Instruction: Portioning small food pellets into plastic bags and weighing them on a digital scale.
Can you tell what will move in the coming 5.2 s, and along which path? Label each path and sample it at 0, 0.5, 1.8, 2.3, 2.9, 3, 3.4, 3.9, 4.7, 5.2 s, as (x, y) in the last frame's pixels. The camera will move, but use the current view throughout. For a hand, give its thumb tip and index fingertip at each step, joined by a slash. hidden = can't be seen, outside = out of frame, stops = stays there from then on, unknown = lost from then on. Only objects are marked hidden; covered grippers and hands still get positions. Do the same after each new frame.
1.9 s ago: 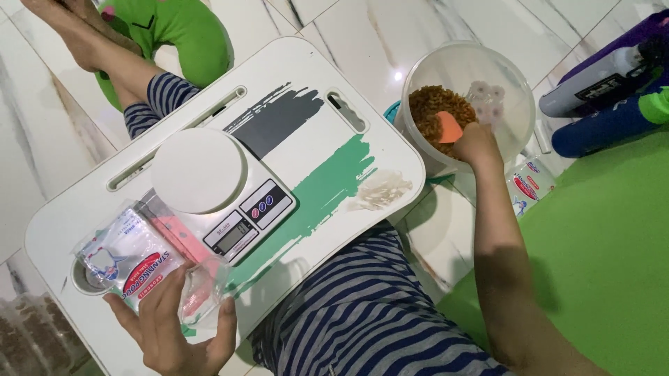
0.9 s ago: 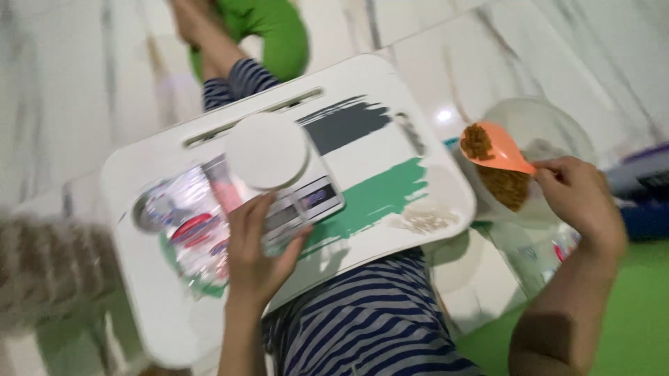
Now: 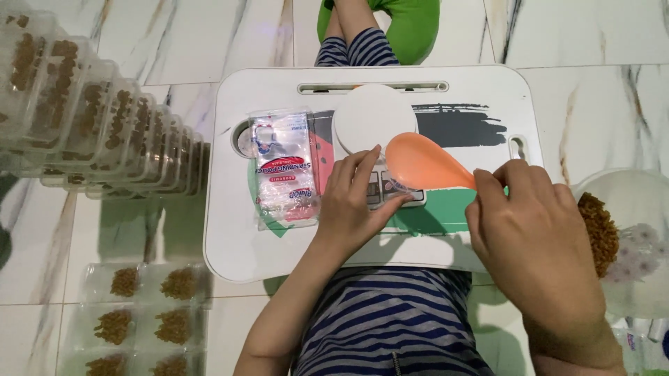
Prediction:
orange plastic scoop: (423, 164) (495, 177) (548, 187) (590, 246) (582, 262) stops
clear plastic zip pouch: (384, 183) (380, 118) (382, 121) (382, 121) (382, 121) (385, 117) (439, 146) (419, 195) (398, 176) (397, 177)
left hand: (411, 194)/(378, 149) (411, 156)/(441, 109) (317, 179)/(293, 152) (325, 177)/(299, 153) (321, 177)/(295, 150) (314, 174)/(295, 151) (358, 195)/(334, 154) (393, 251)/(398, 224) (379, 227)/(376, 218) (372, 223)/(374, 215)
right hand: (482, 200)/(488, 190) (556, 217)/(539, 202) (597, 236)/(600, 214) (594, 250)/(593, 252) (437, 155)/(446, 152) (420, 151)/(431, 157) (466, 153)/(472, 151) (445, 197)/(442, 161) (391, 227)/(391, 198) (391, 225)/(391, 203)

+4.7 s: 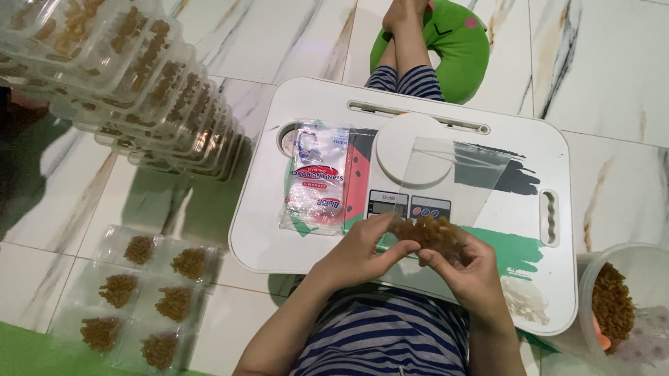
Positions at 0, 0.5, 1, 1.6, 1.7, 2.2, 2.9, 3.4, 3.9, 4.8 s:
clear plastic zip pouch: (439, 206) (439, 206) (425, 215) (426, 211) (424, 212) (430, 219) (440, 220) (424, 200) (410, 188) (144, 310)
left hand: (416, 249)/(412, 240) (413, 243)/(411, 236) (409, 242)/(410, 231) (413, 242)/(410, 230) (412, 240)/(406, 235) (411, 236)/(413, 244) (415, 251)/(418, 239) (402, 229)/(404, 211) (387, 220)/(386, 206) (149, 318)/(131, 324)
right hand: (422, 253)/(425, 225) (424, 250)/(425, 230) (415, 254)/(414, 234) (422, 241)/(421, 233) (421, 244)/(420, 238) (424, 238)/(427, 223) (439, 232)/(439, 224) (423, 239)/(427, 216) (420, 237)/(429, 218) (535, 188)/(527, 205)

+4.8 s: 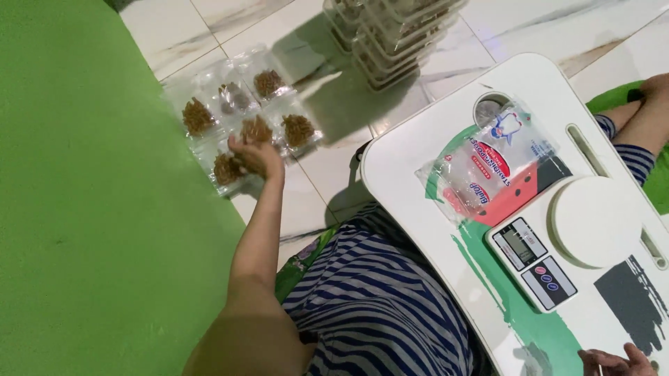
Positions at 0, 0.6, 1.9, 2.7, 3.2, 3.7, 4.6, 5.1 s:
clear plastic zip pouch: (254, 133) (262, 139) (286, 150) stops
clear plastic zip pouch: hidden hidden hidden (586, 259) (628, 251) (640, 262) (645, 270) (623, 291)
left hand: (248, 141)/(233, 133) (264, 164)/(245, 149) (468, 195)/(486, 145) (503, 228)/(517, 189) (618, 307)/(619, 297) (636, 326)/(647, 323) (658, 344)/(642, 333) (625, 334)/(613, 325)
right hand: (627, 345)/(602, 349) (633, 358)/(611, 354) (485, 202)/(496, 182) (621, 296)/(624, 296) (605, 312)/(624, 295) (607, 331)/(621, 314) (655, 342)/(651, 332) (658, 343)/(648, 336)

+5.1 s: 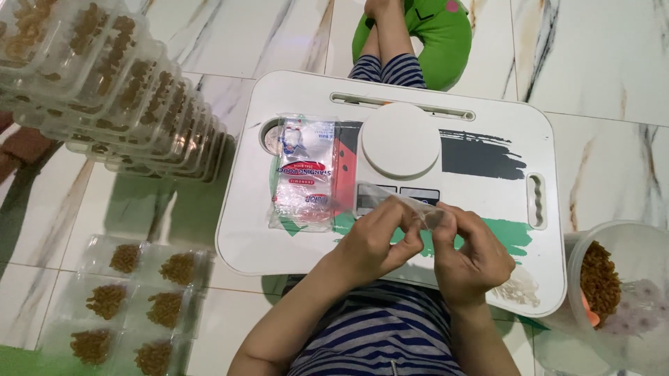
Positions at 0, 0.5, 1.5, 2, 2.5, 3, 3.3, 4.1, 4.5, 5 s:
clear plastic zip pouch: (397, 203) (406, 174) (437, 184) (431, 189) (430, 189) (427, 194) (424, 197) (423, 206) stops
left hand: (420, 230)/(410, 231) (426, 213)/(411, 224) (376, 176)/(378, 168) (373, 186)/(378, 173) (378, 188)/(373, 174) (378, 180)/(373, 174) (374, 184)/(369, 182) (363, 194)/(365, 191) (361, 177)/(364, 172) (361, 181)/(368, 178)
right hand: (440, 215)/(438, 213) (430, 209)/(415, 195) (477, 220)/(463, 189) (473, 224)/(455, 192) (470, 226)/(455, 190) (451, 233)/(448, 193) (448, 234)/(446, 194) (459, 241)/(449, 198) (458, 233)/(447, 197) (446, 240)/(441, 198)

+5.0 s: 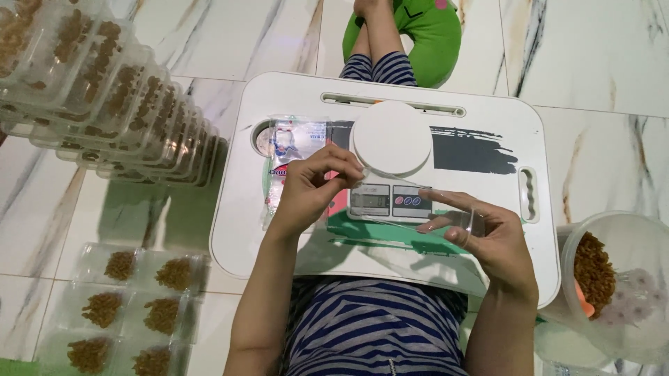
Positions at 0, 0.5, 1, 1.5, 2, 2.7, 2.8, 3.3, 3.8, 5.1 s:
orange plastic scoop: (583, 301) (583, 301) (583, 301) (583, 301) (583, 301) (583, 287) (589, 293) (588, 280) (600, 266) (495, 192)
clear plastic zip pouch: (416, 202) (410, 202) (421, 191) (409, 181) (407, 209) (412, 211) (415, 213) (418, 216) (412, 210) (439, 206)
left hand: (355, 179)/(360, 176) (355, 177)/(358, 177) (361, 193)/(365, 190) (393, 206)/(393, 167) (427, 222)/(445, 192) (403, 220)/(407, 189) (405, 221)/(408, 189) (410, 229)/(411, 189) (407, 230)/(401, 182) (451, 227)/(439, 177)
right hand: (441, 235)/(434, 194) (439, 231)/(433, 190) (454, 222)/(448, 181) (428, 215)/(431, 182) (493, 226)/(473, 217) (586, 309)/(581, 308) (597, 295)/(592, 311) (597, 303)/(592, 301) (607, 300)/(595, 301) (559, 242)/(546, 206)

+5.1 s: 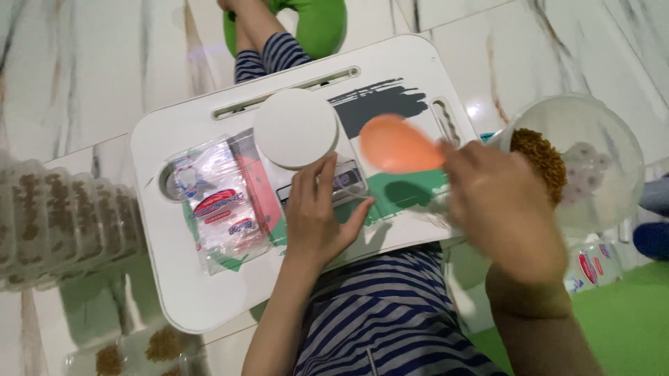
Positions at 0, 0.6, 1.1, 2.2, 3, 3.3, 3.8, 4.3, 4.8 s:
orange plastic scoop: (397, 145) (523, 166) (554, 155) (418, 144) (430, 166) (436, 165) (446, 164) (476, 148) (544, 177)
clear plastic zip pouch: (345, 186) (325, 189) (328, 191) (291, 145) (310, 131) stops
left hand: (371, 197)/(335, 157) (352, 208)/(321, 163) (355, 211)/(322, 162) (348, 161)/(336, 108) (289, 180)/(260, 141) (283, 188)/(257, 152) (267, 191)/(247, 161) (252, 208)/(225, 178) (252, 205)/(232, 184)
right hand: (467, 170)/(445, 140) (543, 184)/(548, 182) (584, 188)/(572, 186) (468, 171)/(463, 180) (474, 186)/(463, 195) (482, 186)/(468, 190) (492, 186)/(480, 194) (517, 179)/(501, 163) (566, 199)/(563, 200)

